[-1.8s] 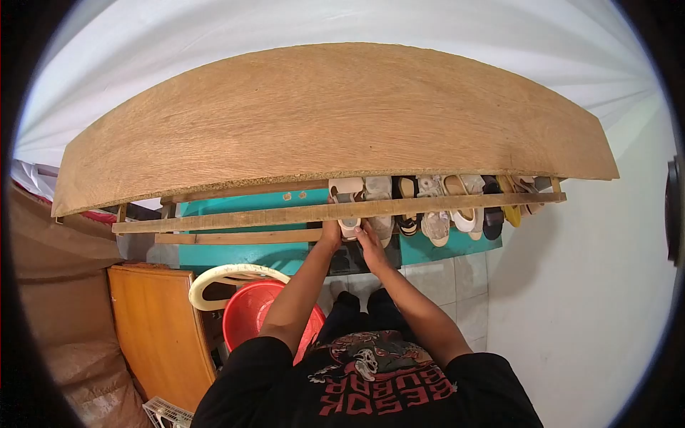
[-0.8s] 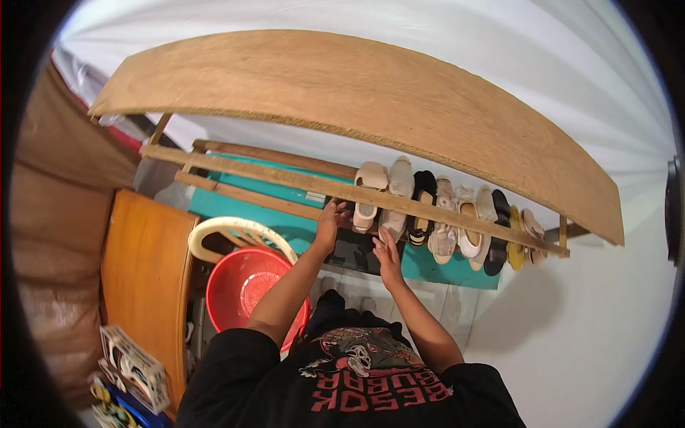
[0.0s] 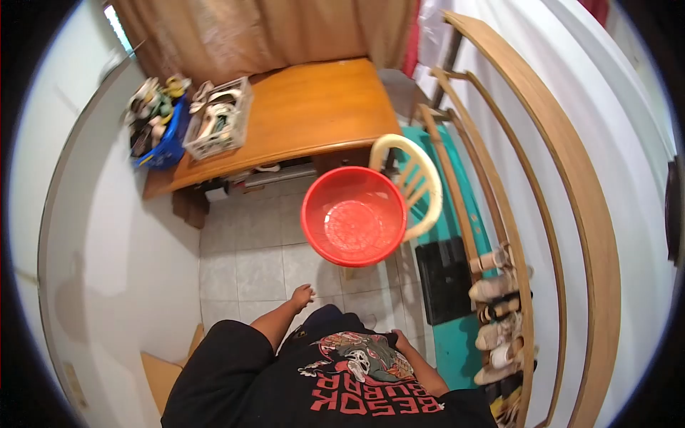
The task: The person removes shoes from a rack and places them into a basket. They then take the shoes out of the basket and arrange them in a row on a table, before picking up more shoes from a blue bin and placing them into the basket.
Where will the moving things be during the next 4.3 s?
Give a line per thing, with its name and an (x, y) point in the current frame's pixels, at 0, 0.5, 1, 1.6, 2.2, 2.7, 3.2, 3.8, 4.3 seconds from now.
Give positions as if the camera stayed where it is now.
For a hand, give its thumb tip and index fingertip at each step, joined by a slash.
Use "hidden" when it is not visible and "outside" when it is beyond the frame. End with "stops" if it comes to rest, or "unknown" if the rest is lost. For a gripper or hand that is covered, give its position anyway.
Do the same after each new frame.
white strappy sandal with grey insole: hidden (225, 111) (225, 111) (225, 111) (225, 111) (225, 111) (223, 110) (225, 96) (225, 97)
left hand: (312, 290)/(310, 285) (279, 330)/(281, 331) (220, 260)/(223, 257) (232, 280)/(233, 284) (202, 153)/(206, 152) (199, 123)/(197, 117) (202, 130)/(201, 121) (216, 122)/(212, 116) (227, 126)/(217, 115)
right hand: (384, 334)/(389, 327) (361, 285)/(367, 282) (296, 258)/(302, 255) (280, 209)/(279, 208) (218, 122)/(216, 122) (217, 112)/(216, 108) (221, 116)/(225, 106) (220, 99)/(228, 95) (220, 101)/(227, 98)

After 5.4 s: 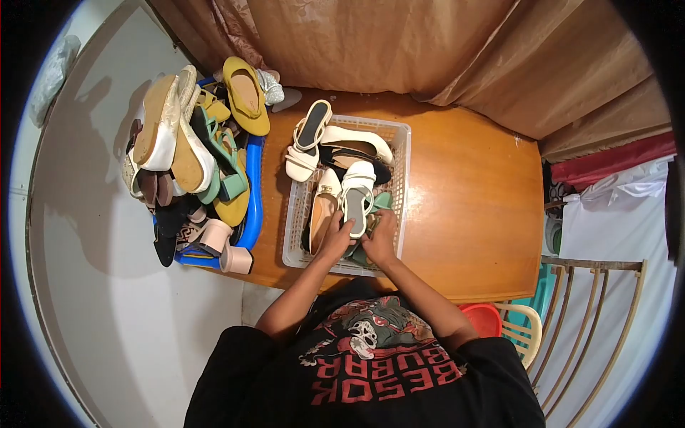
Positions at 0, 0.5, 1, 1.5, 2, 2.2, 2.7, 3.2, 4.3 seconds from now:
white strappy sandal with grey insole: (356, 198) (347, 206) (330, 199) (346, 202) (361, 205) (367, 206) stops
mint green thin-strap sandal: (356, 249) (356, 249) (357, 213) (356, 211) (356, 221) (346, 217) (341, 211) (345, 235) (353, 223)
green sandal with yellow insole: (379, 213) (374, 214) (383, 205) (386, 204) (384, 206) (381, 206) (376, 205) (349, 199) (368, 207)
left hand: (353, 221)/(348, 214) (340, 232)/(333, 225) (331, 225)/(324, 222) (349, 240)/(344, 231) (353, 227)/(351, 217) (357, 229)/(347, 207) (342, 220)/(334, 201) (346, 216)/(340, 206) (344, 208)/(350, 199)
right hand: (367, 232)/(379, 212) (358, 234)/(379, 216) (370, 233)/(391, 208) (374, 234)/(394, 207) (370, 232)/(390, 208) (379, 222)/(389, 204) (371, 213)/(389, 194) (360, 218)/(367, 198) (370, 236)/(378, 224)

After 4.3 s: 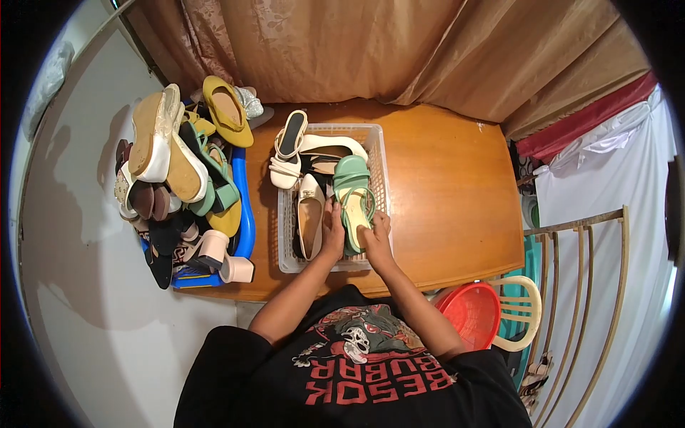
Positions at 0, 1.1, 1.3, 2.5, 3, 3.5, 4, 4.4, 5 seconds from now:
mint green thin-strap sandal: (346, 216) (417, 207) (409, 187) (388, 164) (392, 163) stops
green sandal with yellow insole: (354, 203) (415, 194) (409, 176) (397, 166) (407, 165) stops
left hand: (335, 203)/(338, 196) (420, 201)/(398, 194) (416, 182)/(397, 173) (388, 156)/(380, 150) (387, 158)/(384, 156) (397, 163)/(381, 149) (411, 190)/(393, 171) (424, 230)/(423, 213) (340, 237)/(340, 223)
right hand: (362, 227)/(368, 215) (430, 209)/(421, 205) (425, 188)/(416, 185) (406, 183)/(400, 178) (413, 181)/(408, 178) (418, 178)/(412, 177) (432, 179)/(422, 177) (432, 221)/(428, 219) (389, 215)/(386, 213)

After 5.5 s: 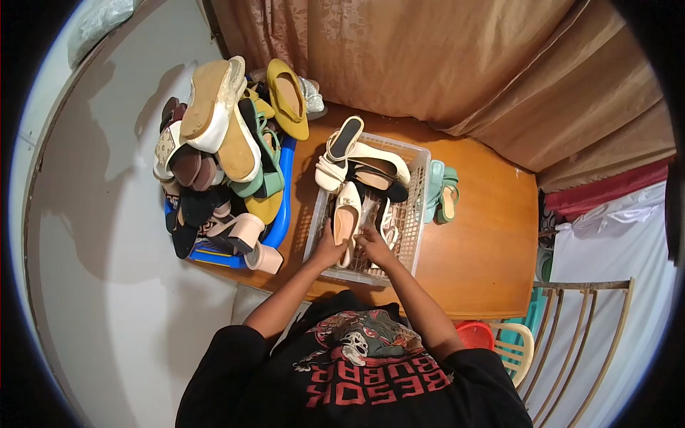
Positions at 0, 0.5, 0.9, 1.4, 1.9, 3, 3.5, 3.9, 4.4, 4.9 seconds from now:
cream pointed pump with tan insole: (346, 221) (358, 224) (380, 226) (375, 234) (394, 229) (402, 223) (405, 230) (408, 232) (409, 236) (468, 253)
cream pointed pump with grey insole: (380, 159) (380, 159) (380, 159) (383, 160) (390, 165) (385, 197) (381, 219) (373, 231) (387, 228) (443, 242)
left hand: (346, 244)/(329, 221) (357, 241)/(344, 217) (373, 200)/(381, 182) (357, 148)/(360, 150) (372, 160)/(367, 162) (370, 200)/(377, 195) (383, 230)/(386, 228) (381, 260)/(376, 235) (395, 250)/(384, 226) (442, 264)/(433, 244)
right hand: (356, 237)/(358, 230) (358, 248)/(368, 225) (371, 238)/(375, 225) (375, 251)/(373, 243) (389, 243)/(391, 233) (406, 241)/(402, 236) (412, 256)/(408, 240) (420, 253)/(412, 238) (423, 258)/(421, 239) (472, 274)/(471, 259)

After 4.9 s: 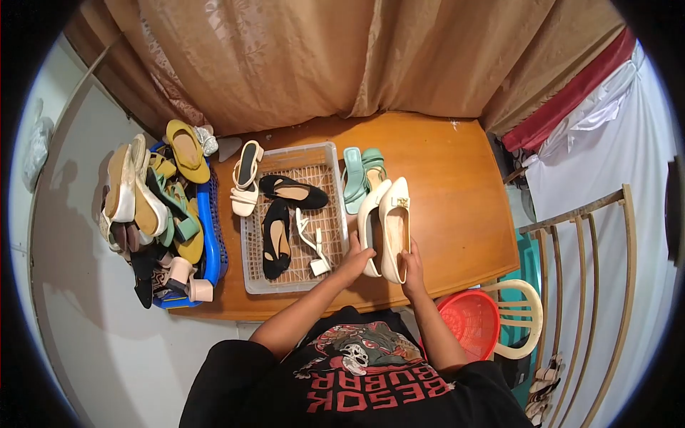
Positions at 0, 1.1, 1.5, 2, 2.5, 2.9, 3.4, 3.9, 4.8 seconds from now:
cream pointed pump with tan insole: (396, 230) (413, 172) (418, 176) (419, 168) stops
cream pointed pump with grey insole: (370, 227) (393, 170) stops
left hand: (371, 250)/(360, 232) (408, 192)/(387, 191) (404, 198)/(381, 197) (403, 204)/(387, 204) (407, 198)/(389, 202) (405, 198)/(395, 199) (402, 235)/(401, 230) (301, 242)/(309, 226) (248, 216)/(235, 210)
right hand: (405, 251)/(405, 234) (423, 185)/(418, 175) (424, 193)/(423, 175) (429, 184)/(427, 172) (420, 189)/(427, 186) (425, 196)/(426, 190) (424, 221)/(424, 217) (369, 225)/(367, 223) (243, 201)/(246, 197)

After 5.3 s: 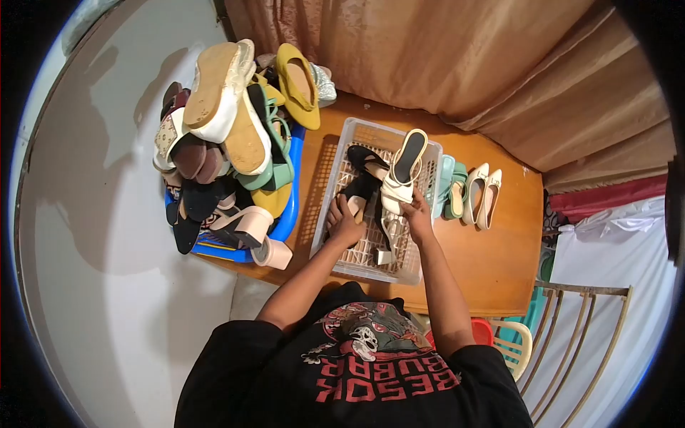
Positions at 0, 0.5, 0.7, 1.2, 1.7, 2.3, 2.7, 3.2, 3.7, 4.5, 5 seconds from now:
white strappy sandal with dark insole: (404, 171) (394, 183) (380, 178) (382, 173) stops
black slingback flat with tan insole: (356, 207) (360, 217) (353, 213) (362, 221) (371, 216) (397, 205) (393, 225) (443, 245) (484, 263) (493, 275) (514, 247)
second black slingback flat: hidden (349, 245) (349, 243) (351, 258) (359, 251) (365, 241) (373, 231) (423, 240) (471, 260) (482, 266) (508, 240)
left hand: (363, 224)/(341, 195) (361, 218)/(344, 200) (352, 213)/(339, 200) (354, 223)/(344, 207) (362, 220)/(366, 215) (351, 213)/(371, 204) (383, 219)/(370, 195) (436, 248)/(432, 230) (474, 283)/(469, 262) (478, 290)/(479, 263) (503, 253)/(502, 241)
right hand: (402, 201)/(406, 183) (398, 211)/(398, 199) (387, 202)/(386, 191) (388, 197)/(391, 189) (379, 200)/(385, 192) (415, 186)/(409, 181) (395, 225)/(406, 204) (442, 265)/(447, 243) (482, 287)/(486, 268) (489, 293)/(490, 282) (513, 264)/(514, 254)

